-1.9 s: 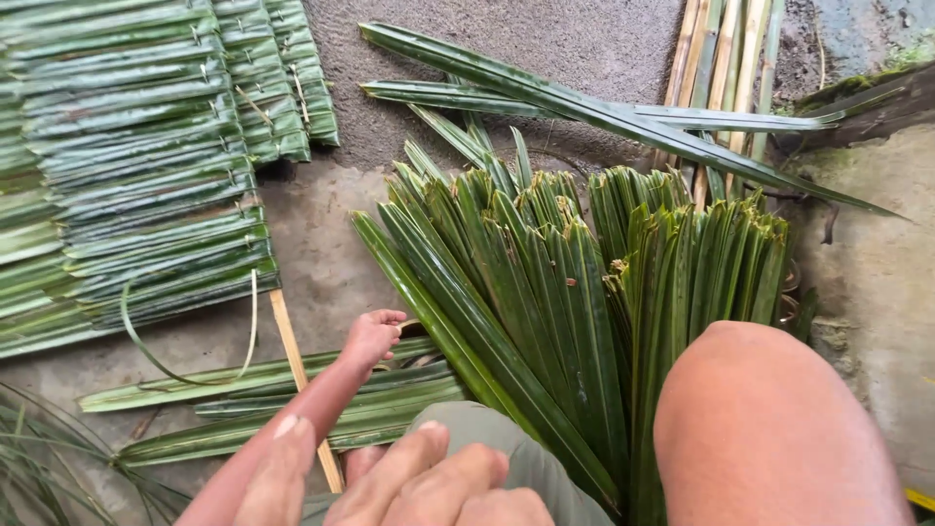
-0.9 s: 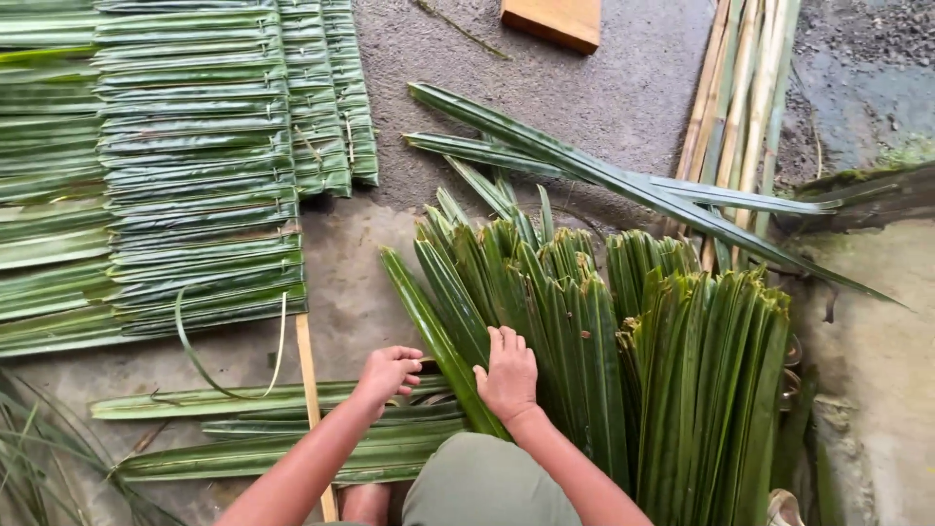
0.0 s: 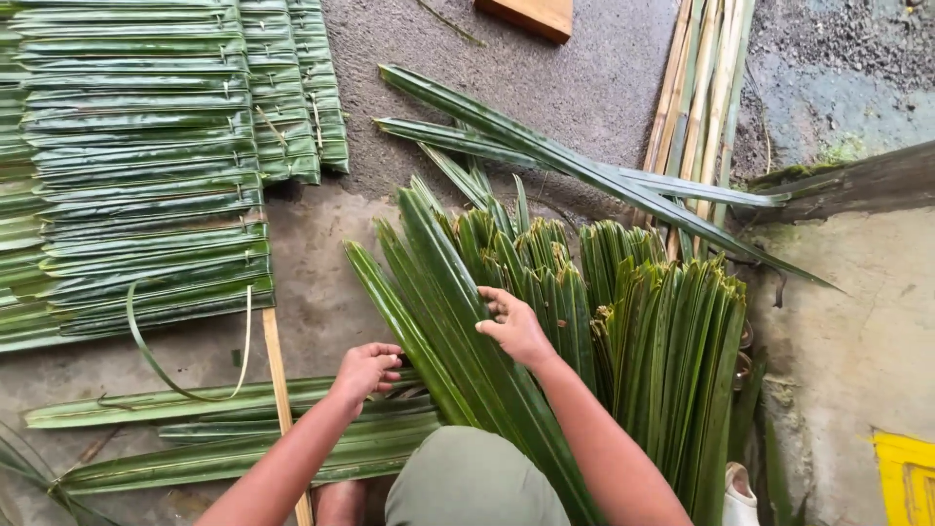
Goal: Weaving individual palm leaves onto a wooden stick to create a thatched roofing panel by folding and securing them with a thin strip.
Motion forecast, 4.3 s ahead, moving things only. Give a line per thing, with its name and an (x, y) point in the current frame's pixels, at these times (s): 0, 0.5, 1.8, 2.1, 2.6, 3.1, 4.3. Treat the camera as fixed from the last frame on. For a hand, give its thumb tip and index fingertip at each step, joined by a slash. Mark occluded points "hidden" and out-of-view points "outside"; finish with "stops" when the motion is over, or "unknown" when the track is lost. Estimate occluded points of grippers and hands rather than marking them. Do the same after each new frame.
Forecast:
palm leaf with pale underside: (482, 336) (549, 274) (495, 179) stops
narrow bright green palm leaf: (412, 339) (412, 339) (413, 356) (410, 360) (405, 363) stops
pair of long green palm leaves: hidden hidden (425, 318) (425, 318) (425, 318) (437, 320) (406, 334)
left hand: (395, 359)/(397, 352) (391, 363)/(393, 356) (410, 332)/(400, 331) (396, 335)/(388, 335) (390, 343)/(372, 334) (397, 318)/(383, 306) (417, 315)/(408, 314)
right hand: (483, 328)/(480, 287) (527, 275)/(515, 234) (455, 354)/(445, 335) (458, 345)/(455, 332) (439, 357)/(447, 317) (453, 333)/(463, 304) (437, 357)/(445, 354)

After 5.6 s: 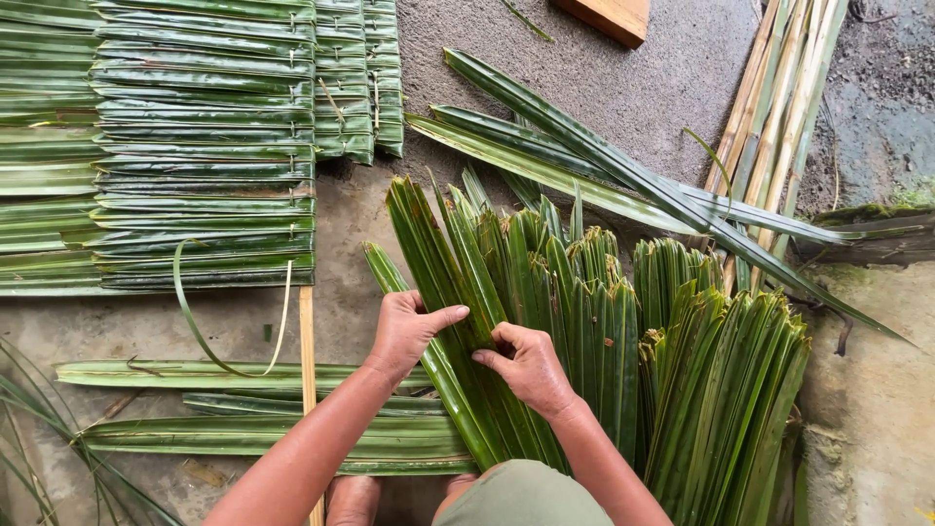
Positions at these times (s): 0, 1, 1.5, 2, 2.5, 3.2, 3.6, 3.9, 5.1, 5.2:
pair of long green palm leaves: (472, 329) (236, 432) (314, 323) (330, 319) (317, 320) (317, 326) (284, 325) (294, 320) stops
left hand: (454, 315)/(440, 310) (136, 437)/(112, 438) (245, 314)/(231, 342) (260, 310)/(251, 332) (253, 305)/(238, 326) (244, 300)/(232, 323) (301, 290)/(291, 320) (294, 294)/(287, 307) (301, 299)/(294, 310) (302, 298)/(296, 310)
right hand: (471, 355)/(493, 357) (301, 423)/(304, 399) (326, 323)/(332, 317) (321, 312)/(320, 303) (320, 311)/(321, 302) (314, 309)/(320, 300) (314, 310)/(320, 300) (316, 304)/(321, 293) (323, 296)/(325, 273) (336, 291)/(332, 282)

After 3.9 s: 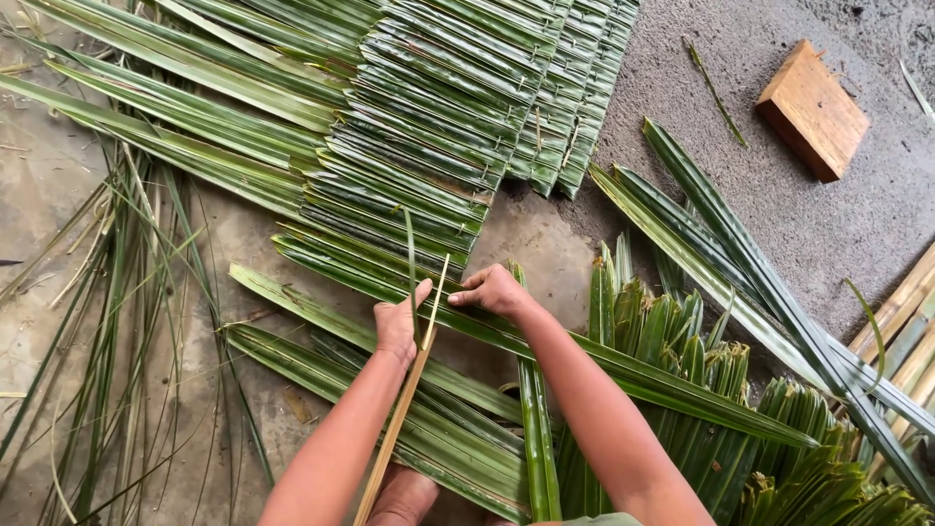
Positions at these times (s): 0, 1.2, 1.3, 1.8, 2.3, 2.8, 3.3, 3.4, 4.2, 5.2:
pair of long green palm leaves: (482, 321) (486, 320) (487, 319) (486, 317) (484, 316) (460, 295) (442, 291) (440, 290) (340, 264) (333, 265)
left hand: (440, 284)/(425, 293) (435, 289)/(423, 295) (437, 289)/(425, 296) (438, 287)/(425, 306) (441, 283)/(429, 296) (447, 282)/(431, 303) (458, 283)/(439, 329) (425, 279)/(463, 314) (346, 272)/(340, 283) (437, 266)/(413, 294)
right hand: (450, 301)/(455, 292) (467, 298)/(475, 278) (481, 299)/(479, 289) (465, 316)/(473, 302) (436, 291)/(447, 289) (431, 292)/(439, 288) (433, 292)/(441, 289) (432, 291)/(440, 286) (440, 293)/(447, 286) (453, 279)/(467, 262)

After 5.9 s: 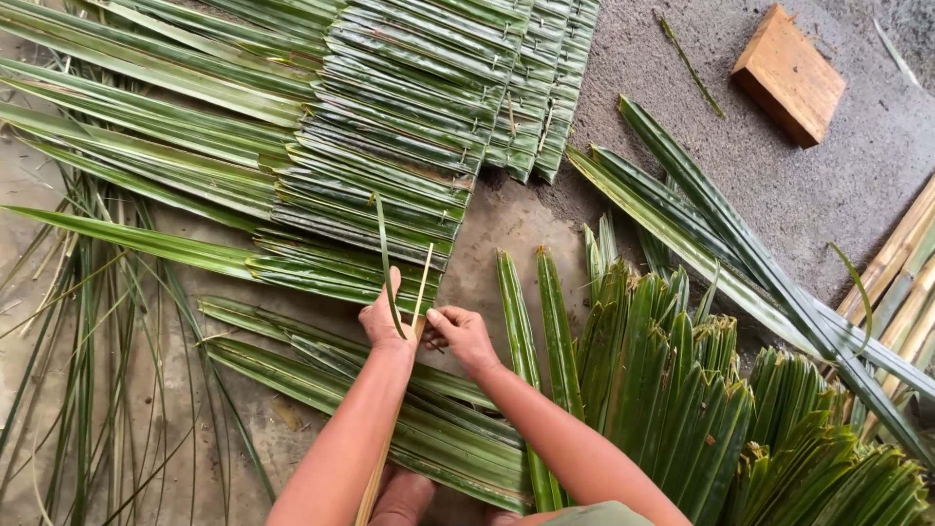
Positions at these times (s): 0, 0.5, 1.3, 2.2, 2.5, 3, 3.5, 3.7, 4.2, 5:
right hand: (428, 311)/(422, 320) (429, 293)/(422, 291) (435, 281)/(428, 278) (422, 280)/(411, 280) (430, 275)/(418, 276) (436, 273)/(422, 276) (429, 297)/(427, 297) (430, 290)/(425, 292) (435, 278)/(429, 281) (414, 314)/(422, 309)

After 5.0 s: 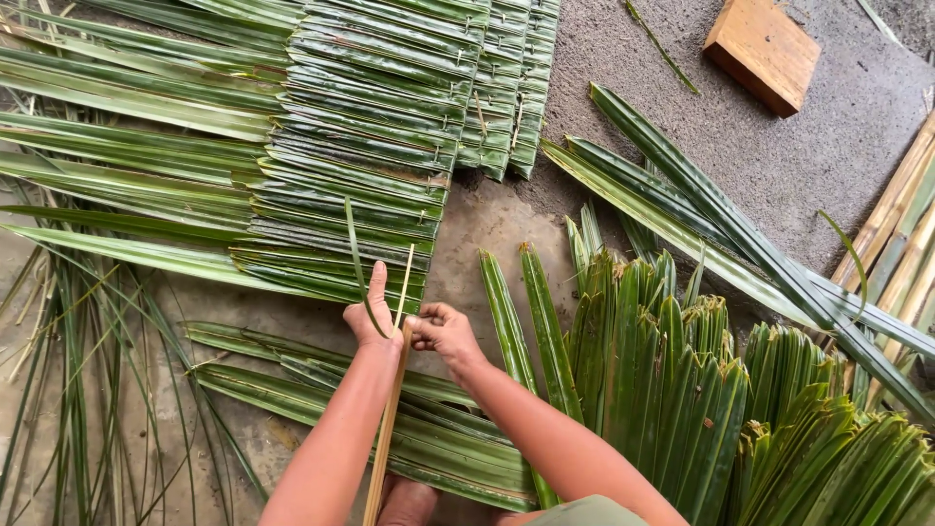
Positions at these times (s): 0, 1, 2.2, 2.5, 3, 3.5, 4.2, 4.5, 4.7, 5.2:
left hand: (383, 266)/(381, 298) (396, 264)/(385, 295) (387, 261)/(380, 302) (384, 270)/(378, 295) (383, 276)/(377, 290) (385, 265)/(385, 280) (390, 269)/(383, 282) (391, 267)/(384, 285) (393, 265)/(384, 284) (409, 273)/(389, 278)
right hand: (407, 320)/(415, 314) (418, 307)/(421, 298) (432, 271)/(430, 246) (415, 255)/(393, 251) (388, 262)/(385, 258) (397, 251)/(381, 260) (426, 298)/(420, 261) stops

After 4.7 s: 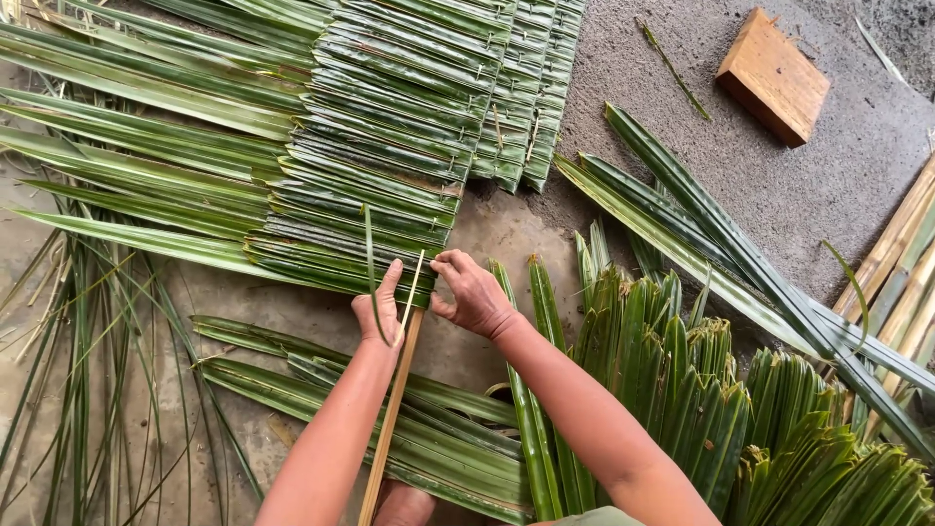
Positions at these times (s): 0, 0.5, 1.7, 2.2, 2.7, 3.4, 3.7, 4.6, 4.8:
thin binding strip: (383, 335) (383, 335) (383, 335) (383, 335) (385, 318) (399, 343) (427, 371) (394, 407) (416, 415)
right hand: (433, 295)/(431, 266) (434, 298)/(429, 263) (423, 262)/(428, 267) (411, 273)/(416, 271) (361, 217)/(357, 206) (372, 191)/(374, 191) (432, 258)/(436, 255) (419, 266)/(426, 266) (420, 265)/(421, 270)

